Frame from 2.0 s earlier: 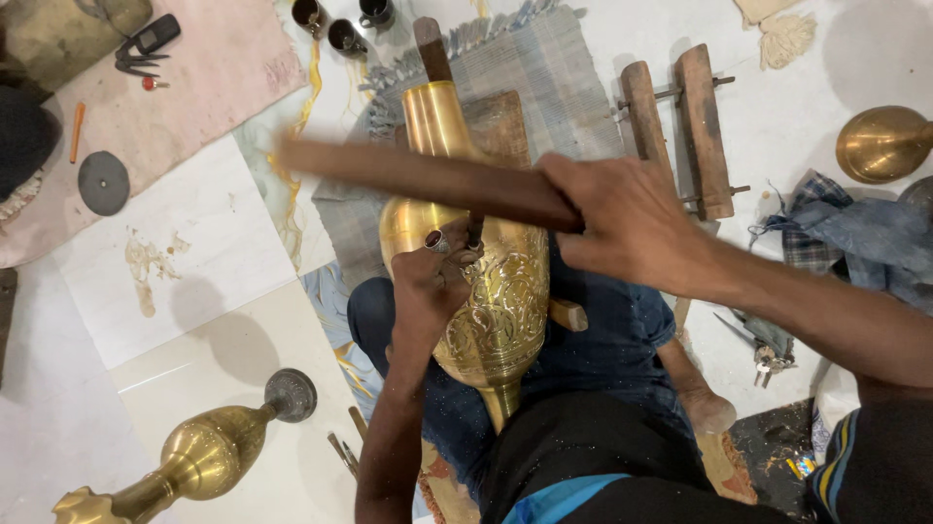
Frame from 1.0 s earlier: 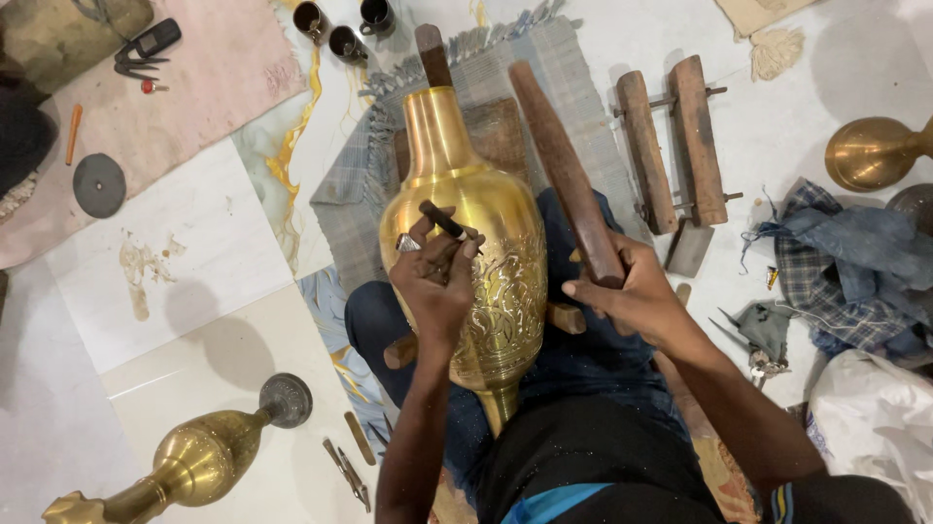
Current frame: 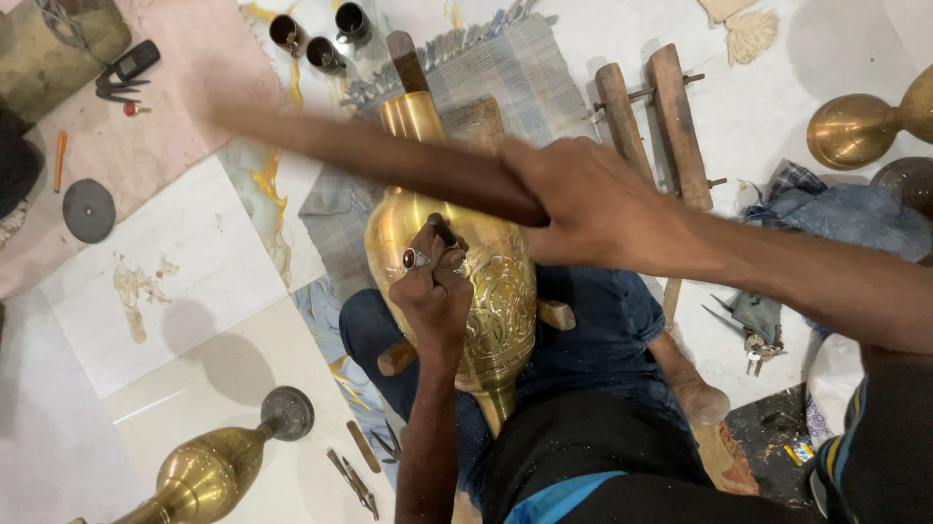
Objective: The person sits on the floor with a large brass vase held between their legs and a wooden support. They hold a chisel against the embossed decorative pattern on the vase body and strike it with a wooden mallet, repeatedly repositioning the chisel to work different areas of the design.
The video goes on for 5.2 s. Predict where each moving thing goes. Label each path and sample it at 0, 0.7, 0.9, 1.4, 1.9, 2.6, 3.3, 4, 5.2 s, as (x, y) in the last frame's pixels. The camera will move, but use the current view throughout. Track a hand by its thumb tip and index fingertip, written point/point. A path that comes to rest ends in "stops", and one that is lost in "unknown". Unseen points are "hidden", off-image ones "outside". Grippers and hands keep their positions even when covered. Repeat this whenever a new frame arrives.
long wooden mallet stick: (379, 159) (384, 175) (409, 194) (381, 178) (425, 157) (413, 183) (441, 202) (433, 166) (436, 199)
right hand: (533, 226)/(518, 169) (537, 224)/(511, 169) (542, 228)/(504, 163) (545, 240)/(518, 188) (549, 236)/(539, 201) (550, 226)/(531, 187) (565, 232)/(551, 200) (545, 228)/(531, 185) (560, 222)/(534, 186)

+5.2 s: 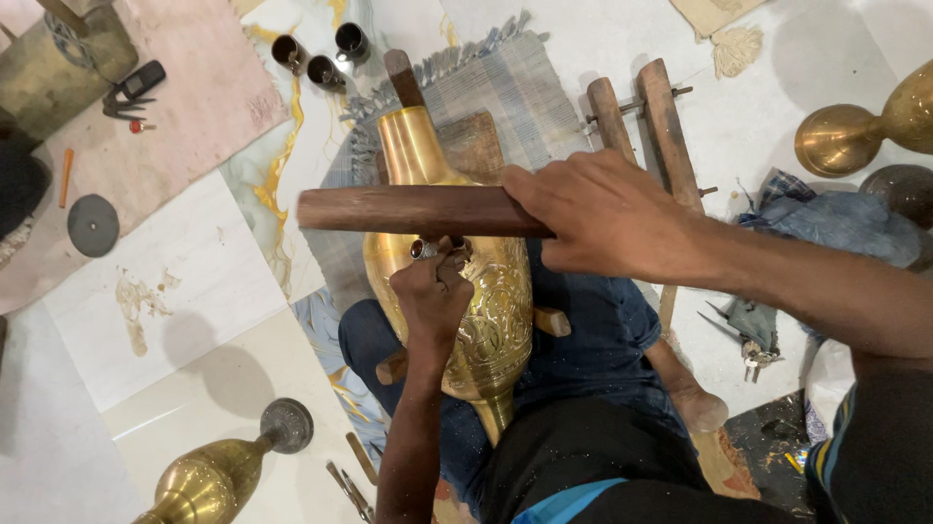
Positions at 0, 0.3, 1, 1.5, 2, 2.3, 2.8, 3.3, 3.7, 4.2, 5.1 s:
long wooden mallet stick: (433, 210) (407, 182) (431, 201) (612, 167) (635, 238) (599, 207) (539, 185) (421, 105) (377, 148) (391, 176) (421, 182)
small dark metal chisel: (456, 243) (454, 233) (458, 235) (412, 232) (452, 222) (452, 211) (467, 219) (458, 231) (455, 235) (453, 236) (447, 248)
left hand: (461, 273)/(456, 242) (447, 257)/(454, 233) (458, 265)/(457, 239) (435, 248)/(412, 217) (447, 243)/(455, 214) (457, 231)/(463, 212) (459, 242)/(464, 213) (456, 251)/(462, 233) (459, 255)/(460, 238) (446, 257)/(454, 239) (444, 258)/(450, 243)
right hand: (555, 231)/(529, 196) (555, 224)/(529, 184) (555, 226)/(530, 189) (573, 242)/(590, 224) (616, 314)/(625, 281) (600, 298)/(609, 266) (588, 272)/(592, 232) (535, 200)/(524, 138) (536, 204)/(525, 173) (551, 207)/(531, 174) (568, 217)/(546, 178)

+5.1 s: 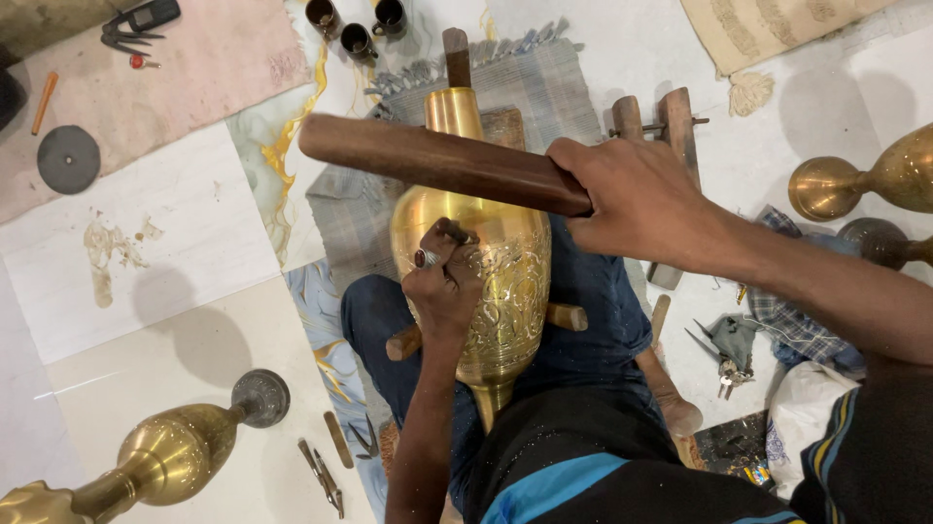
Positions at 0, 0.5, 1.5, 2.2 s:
long wooden mallet stick: (449, 164) (434, 197) (415, 177) (437, 172)
small dark metal chisel: (458, 236) (457, 232) (463, 221) (471, 216)
left hand: (454, 246)/(462, 231) (454, 247)/(466, 232) (459, 238)/(468, 226) (476, 245)/(476, 222)
right hand: (589, 220)/(572, 179) (554, 204)/(519, 150) (574, 199)/(542, 160) (581, 205)/(557, 178)

